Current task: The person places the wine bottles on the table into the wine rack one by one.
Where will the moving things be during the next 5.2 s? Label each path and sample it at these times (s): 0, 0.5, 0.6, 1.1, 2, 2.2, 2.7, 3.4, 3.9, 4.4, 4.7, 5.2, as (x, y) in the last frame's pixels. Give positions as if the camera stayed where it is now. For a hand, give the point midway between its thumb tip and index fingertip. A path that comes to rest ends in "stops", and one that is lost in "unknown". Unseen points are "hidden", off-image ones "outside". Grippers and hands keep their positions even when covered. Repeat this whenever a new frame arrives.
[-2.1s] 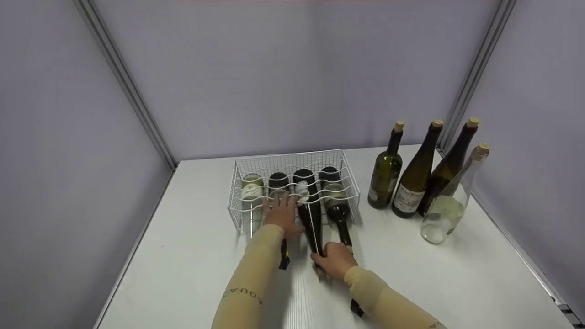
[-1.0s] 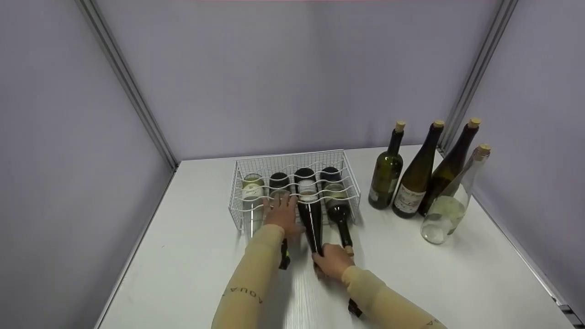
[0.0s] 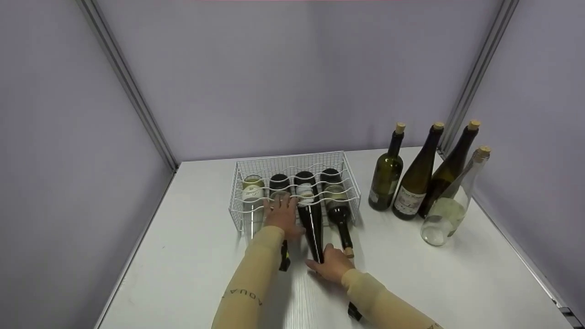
right hand: (314, 259) (314, 258) (314, 256) (311, 254) (311, 255) (313, 256) (318, 264) (317, 261) (315, 261) (316, 264) (318, 269) (331, 276)

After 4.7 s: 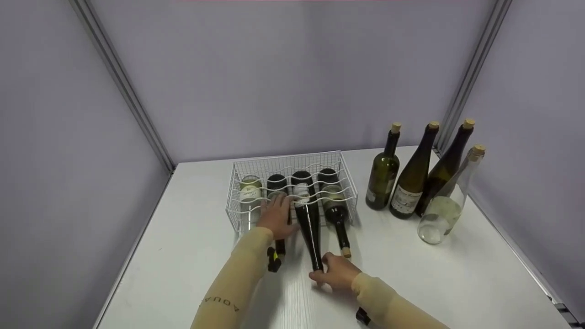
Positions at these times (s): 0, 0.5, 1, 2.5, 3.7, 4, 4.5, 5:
clear glass wine bottle: (447, 204) (447, 204) (447, 204) (444, 206) (356, 224) (357, 242) (349, 248) (342, 233)
left hand: (295, 211) (279, 214) (249, 224) (229, 232) (292, 214) (308, 228) (307, 261) (298, 251)
right hand: (316, 268) (329, 276) (402, 206) (439, 202) (361, 232) (350, 243) (338, 250) (330, 234)

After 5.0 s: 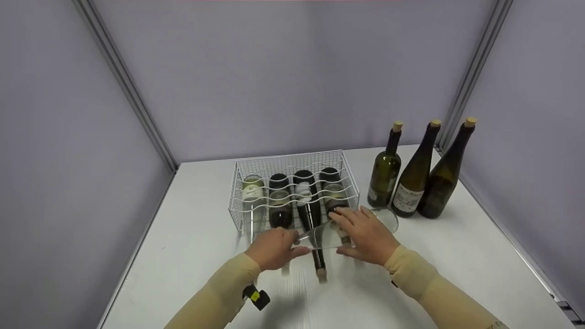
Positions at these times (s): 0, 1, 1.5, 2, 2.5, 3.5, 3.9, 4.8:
clear glass wine bottle: (345, 231) (274, 174) (260, 174) (256, 177) (254, 181) (248, 192) stops
left hand: (301, 249) (258, 214) (251, 212) (252, 217) (254, 221) (250, 229) (243, 224) (240, 234)
right hand: (333, 233) (353, 179) stops

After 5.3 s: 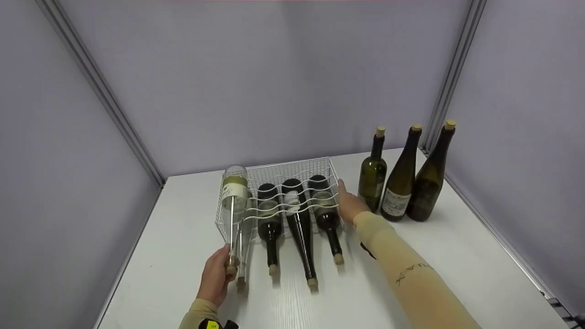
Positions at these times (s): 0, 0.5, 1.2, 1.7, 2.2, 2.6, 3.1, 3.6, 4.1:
tall olive-brown wine bottle with printed white label: (400, 182) (400, 182) (400, 182) (400, 182) (400, 182) (400, 182) (399, 182) (399, 185) (393, 198)
left hand: (229, 247) (233, 250) (230, 250) (226, 251) (209, 252) (219, 244) (267, 232) (285, 228) (292, 229)
right hand: (340, 190) (340, 191) (340, 190) (340, 189) (376, 181) (412, 173) (409, 160) (408, 162) (397, 175)

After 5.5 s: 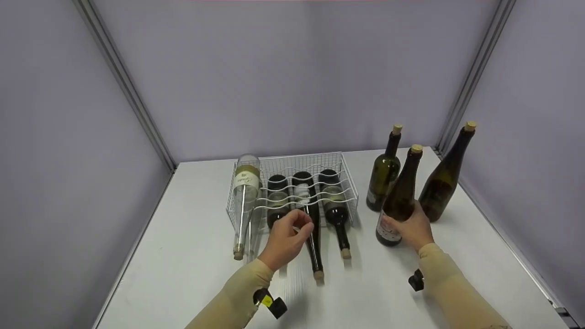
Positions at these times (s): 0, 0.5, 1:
tall olive-brown wine bottle with printed white label: (398, 203) (385, 203) hidden

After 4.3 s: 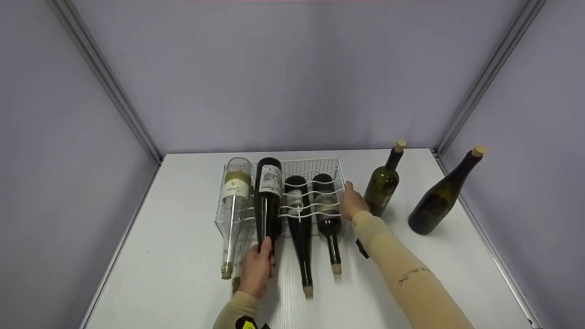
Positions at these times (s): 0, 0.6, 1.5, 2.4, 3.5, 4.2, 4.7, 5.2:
left hand: (268, 244) (274, 245) (268, 255) (269, 255) (265, 245) (251, 192) (261, 176) (263, 176)
right hand: (343, 188) (343, 189) (343, 188) (341, 191) (341, 188) (385, 197) (381, 189) (379, 191)

